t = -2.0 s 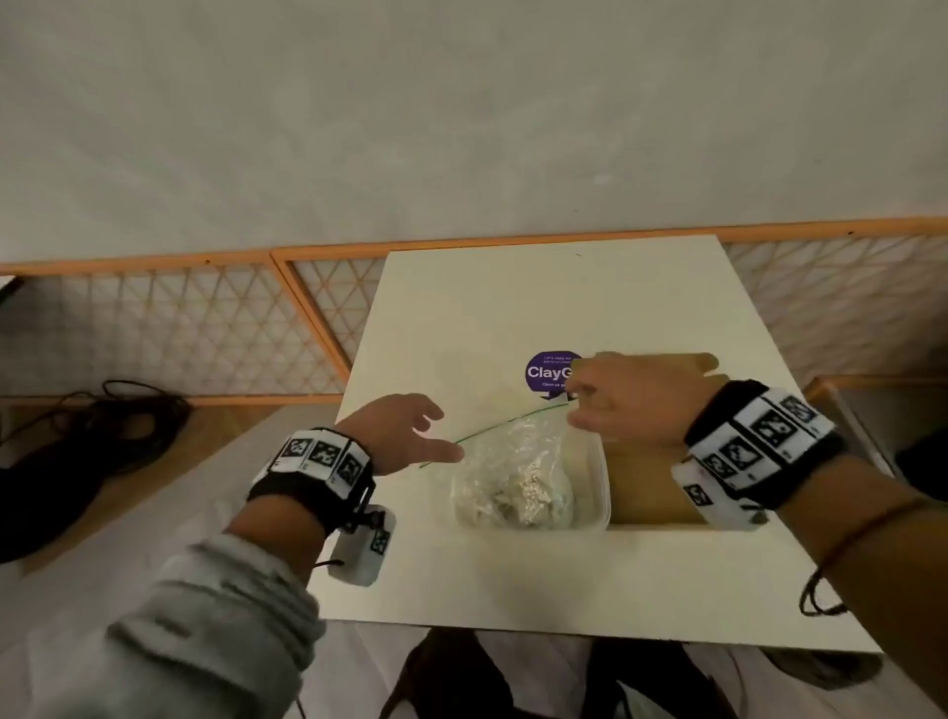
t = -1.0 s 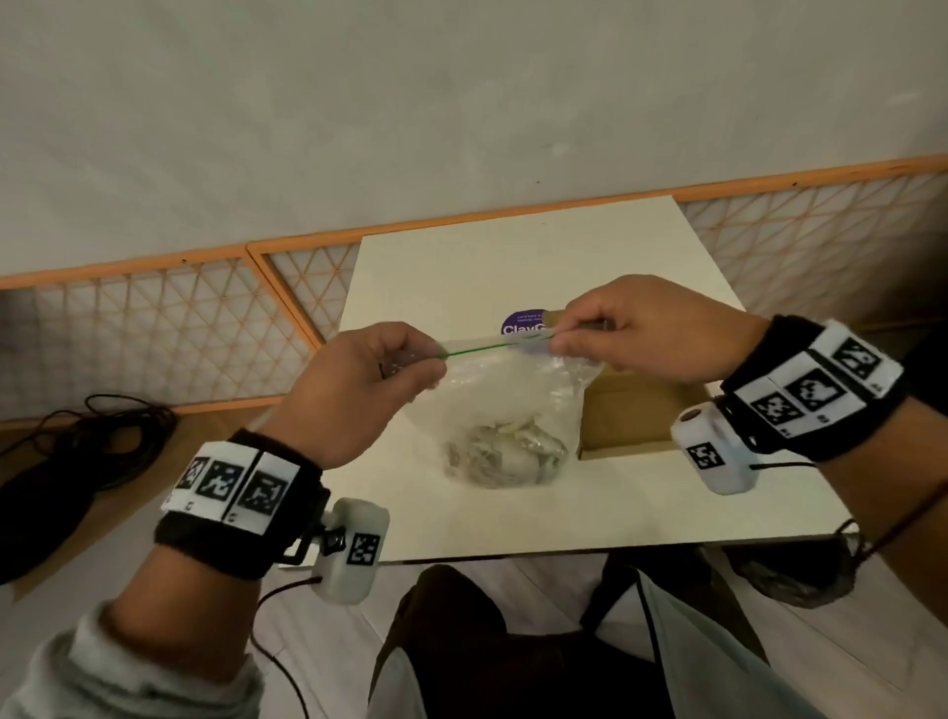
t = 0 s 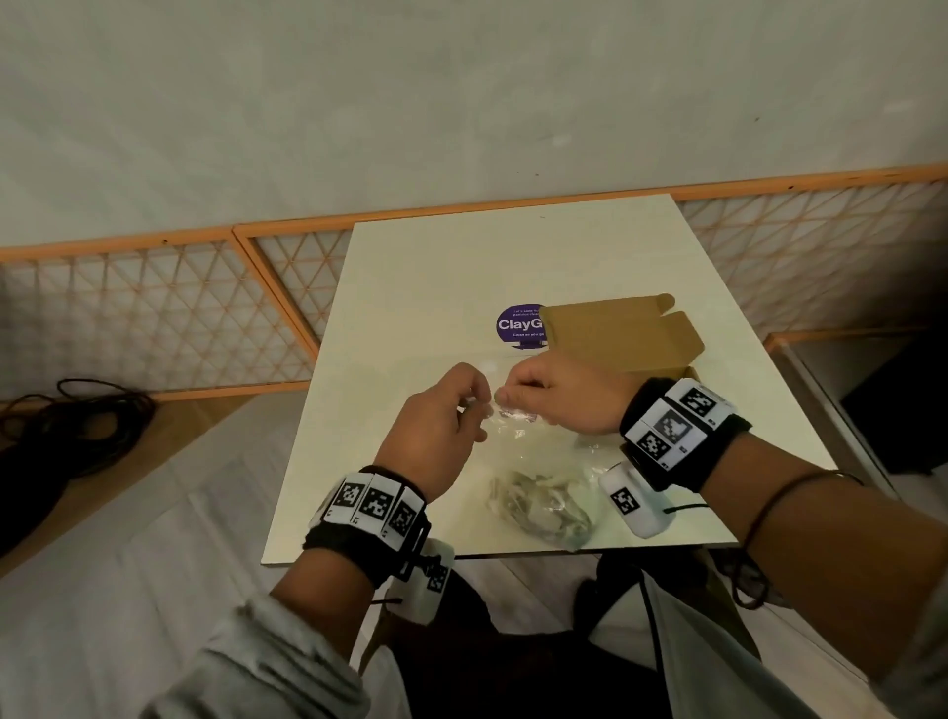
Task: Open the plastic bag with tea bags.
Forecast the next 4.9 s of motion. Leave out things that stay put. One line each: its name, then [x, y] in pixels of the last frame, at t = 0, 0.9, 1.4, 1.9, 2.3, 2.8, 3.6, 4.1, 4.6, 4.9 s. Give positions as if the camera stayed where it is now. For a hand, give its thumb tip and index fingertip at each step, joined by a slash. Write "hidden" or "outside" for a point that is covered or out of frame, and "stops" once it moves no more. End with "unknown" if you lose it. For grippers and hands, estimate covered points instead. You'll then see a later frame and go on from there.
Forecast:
clear zip plastic bag of tea bags: [539, 482] [524, 461] [529, 477] [521, 460] [526, 452] [515, 436] [508, 453] [503, 463] [510, 464] [503, 471]
left hand: [483, 400]/[485, 401] [480, 389]/[473, 398] [488, 443]/[494, 439] [500, 427]/[461, 408] [495, 439]/[474, 408] [463, 398]/[486, 405] [449, 421]/[454, 430] [437, 409]/[443, 447] [465, 431]/[457, 452] [462, 425]/[472, 437]
right hand: [496, 391]/[516, 412] [494, 369]/[513, 371] [548, 395]/[552, 400] [501, 370]/[509, 384] [495, 370]/[531, 346] [556, 410]/[583, 420] [542, 418]/[532, 414] [528, 407]/[513, 432] [526, 436]/[547, 406] [536, 463]/[550, 447]

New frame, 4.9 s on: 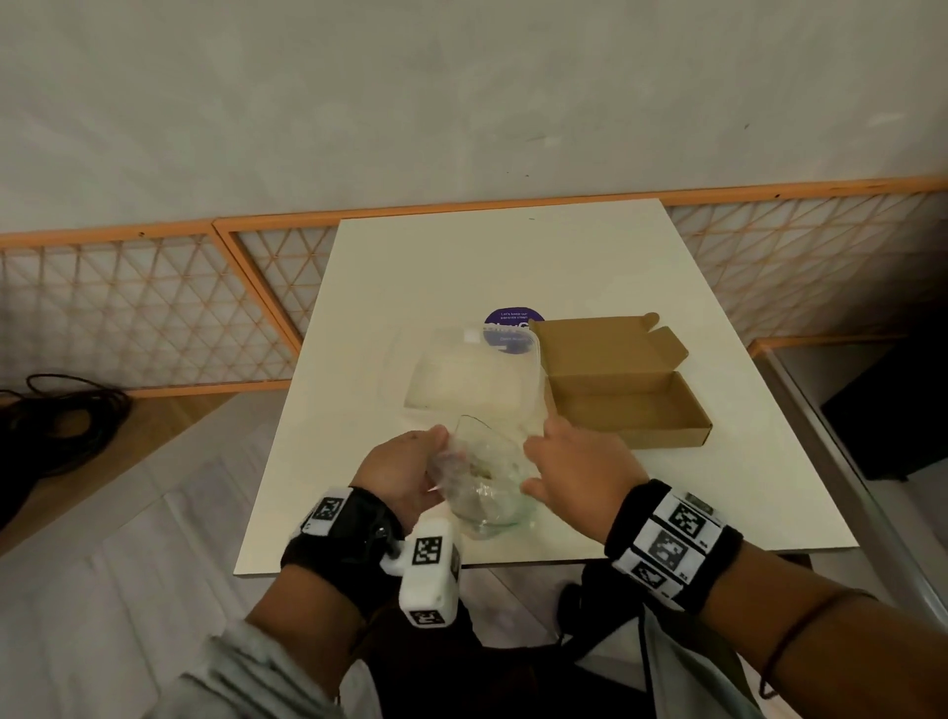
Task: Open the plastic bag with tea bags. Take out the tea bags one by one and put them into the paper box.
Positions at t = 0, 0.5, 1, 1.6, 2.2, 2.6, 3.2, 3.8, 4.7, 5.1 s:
clear zip plastic bag of tea bags: [486, 480] [487, 466] [490, 465] [489, 462] [504, 484] [512, 476] [513, 470] [511, 477] [523, 460] [523, 460]
white tea bag: hidden hidden hidden hidden hidden hidden hidden hidden [516, 423] [483, 386]
left hand: [444, 433]/[455, 446] [427, 451]/[438, 451] [492, 453]/[475, 467] [456, 437]/[451, 448] [456, 456]/[461, 462] [465, 420]/[453, 457] [461, 483]/[500, 465] [481, 474]/[502, 435] [525, 411]/[518, 400] [477, 368]/[471, 390]
right hand: [520, 474]/[535, 456] [534, 423]/[517, 427] [519, 452]/[530, 436] [514, 466]/[539, 413] [541, 442]/[532, 451] [531, 442]/[523, 456] [555, 456]/[544, 458] [503, 460]/[511, 455] [517, 398]/[510, 399] [511, 400]/[501, 413]

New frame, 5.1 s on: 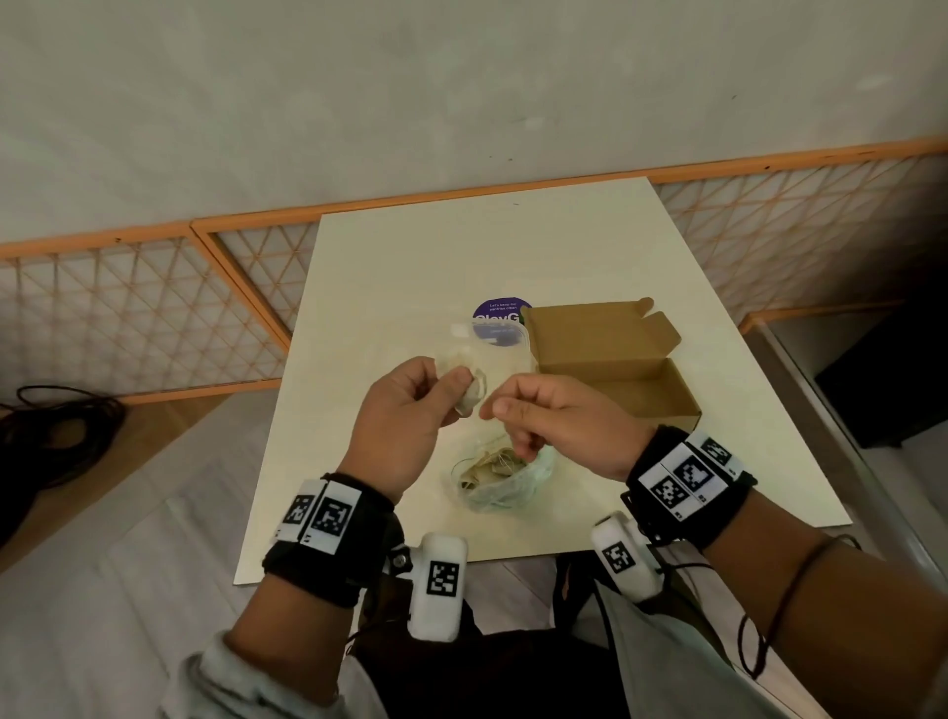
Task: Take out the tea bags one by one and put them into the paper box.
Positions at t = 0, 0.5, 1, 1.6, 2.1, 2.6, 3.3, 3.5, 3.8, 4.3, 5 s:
white tea bag: [470, 390] [466, 396] [439, 423] [477, 461] [484, 484] [538, 441] [550, 415] [543, 402] [533, 378] [565, 359] [551, 380]
left hand: [462, 372]/[457, 394] [477, 390]/[461, 412] [436, 393]/[435, 411] [483, 446]/[471, 461] [490, 472]/[482, 481] [540, 432]/[532, 445] [539, 412]/[539, 421] [529, 397]/[530, 400] [522, 382]/[518, 376] [506, 410]/[506, 402] [492, 435]/[495, 441]
right hand: [498, 402]/[489, 416] [471, 412]/[498, 421] [481, 451]/[527, 457] [513, 393]/[510, 408] [500, 355]/[515, 377] [508, 321]/[515, 345] [539, 361]/[527, 357] [542, 369]/[535, 381] [524, 399]/[517, 392] [574, 354]/[579, 362] [546, 385]/[558, 380]

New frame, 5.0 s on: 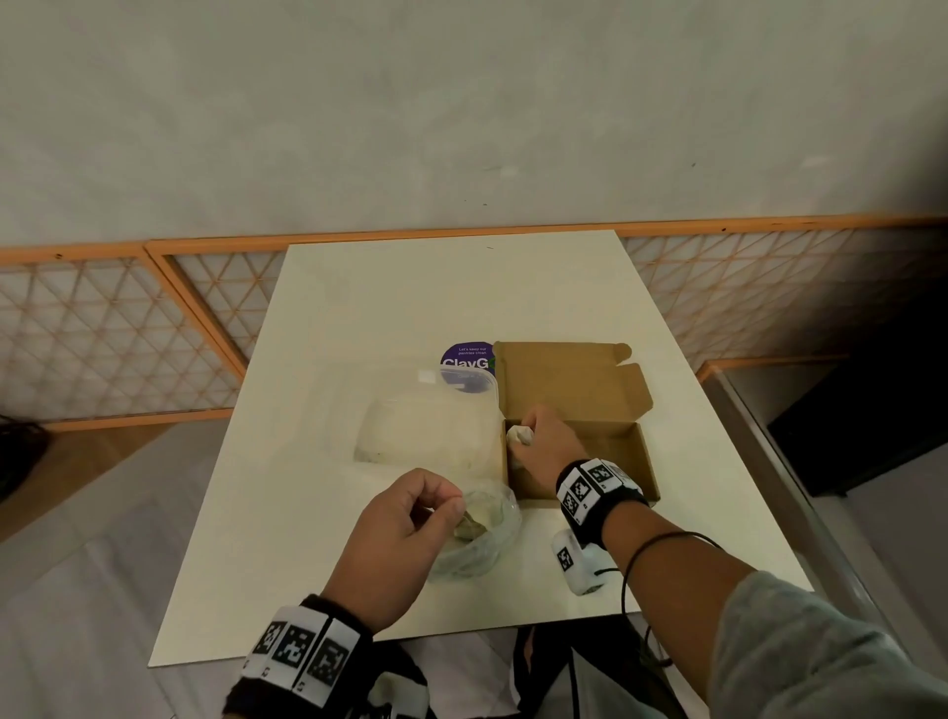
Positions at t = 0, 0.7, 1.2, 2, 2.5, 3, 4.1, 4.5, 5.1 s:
clear zip plastic bag of tea bags: [477, 531] [477, 531] [445, 566] [461, 593] stops
white tea bag: hidden hidden hidden [455, 498] [447, 480] [457, 504] [491, 494] [491, 487] [500, 507]
left hand: [456, 503]/[458, 510] [451, 508]/[453, 516] [423, 549]/[439, 509] [460, 513]/[440, 484] [428, 485]/[427, 456] [462, 487]/[463, 498] [397, 458]/[383, 440] [454, 472]/[489, 441] [503, 480]/[538, 505]
right hand: [514, 438]/[526, 433] [502, 434]/[507, 441] [445, 552]/[445, 530] [459, 490]/[463, 495] [480, 456]/[484, 461] [469, 447]/[471, 451] [512, 428]/[517, 436] [513, 415]/[521, 427] [527, 377]/[530, 387]

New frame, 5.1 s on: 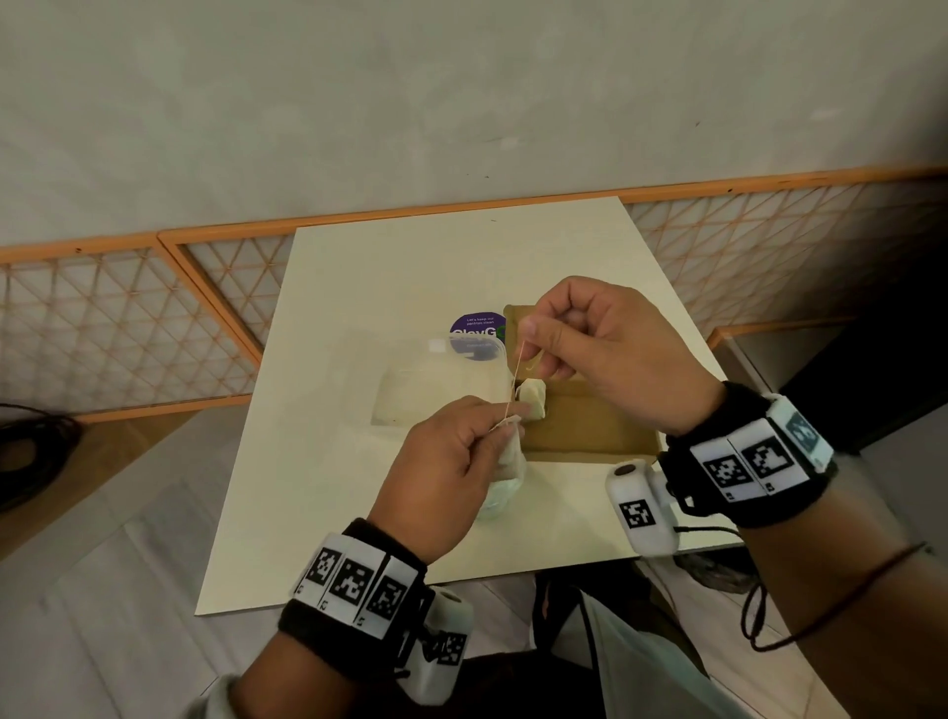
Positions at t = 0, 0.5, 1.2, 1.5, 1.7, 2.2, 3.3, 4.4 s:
white tea bag: [510, 445] [500, 430] [502, 438] [491, 427] [494, 428] [557, 356] [555, 399] [555, 399]
left hand: [511, 420]/[545, 437] [511, 421]/[504, 346] [504, 420]/[491, 369] [485, 411]/[488, 398] [488, 414]/[492, 395] [468, 439]/[471, 429] [450, 478]/[452, 461] [472, 450]/[473, 405]
right hand: [530, 323]/[534, 334] [517, 391]/[507, 386] [498, 401]/[493, 414] [505, 408]/[491, 411] [498, 423]/[485, 420] [556, 357]/[560, 355] [460, 479]/[459, 484] [500, 429]/[480, 399]

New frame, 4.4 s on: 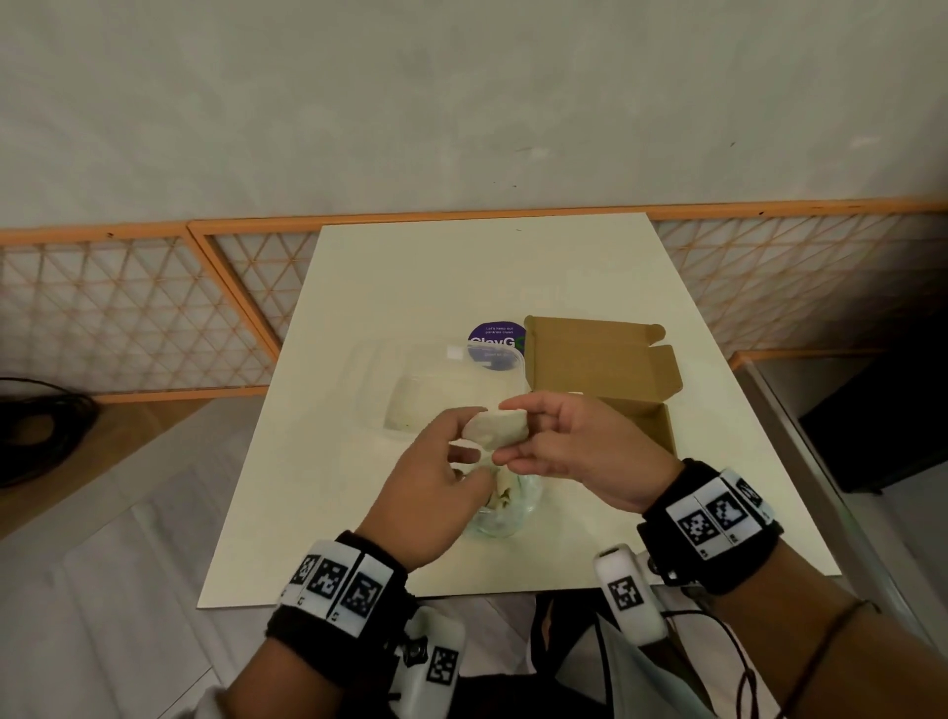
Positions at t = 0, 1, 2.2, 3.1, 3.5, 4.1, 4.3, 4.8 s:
white tea bag: [496, 430] [469, 456] [508, 439] [520, 445] [560, 475] [538, 453] [527, 448] [512, 447]
left hand: [489, 464]/[492, 419] [459, 447]/[468, 455] [468, 456]/[479, 456] [519, 462]/[530, 464] [553, 456]/[568, 460] [528, 435]/[542, 432] [535, 439]/[541, 437] [524, 442]/[518, 437]
right hand: [518, 445]/[499, 412] [471, 490]/[487, 500] [525, 423]/[515, 404] [555, 355]/[545, 372] [556, 341]/[549, 356] [542, 399]/[533, 405] [530, 415]/[523, 428] [514, 466]/[511, 459]

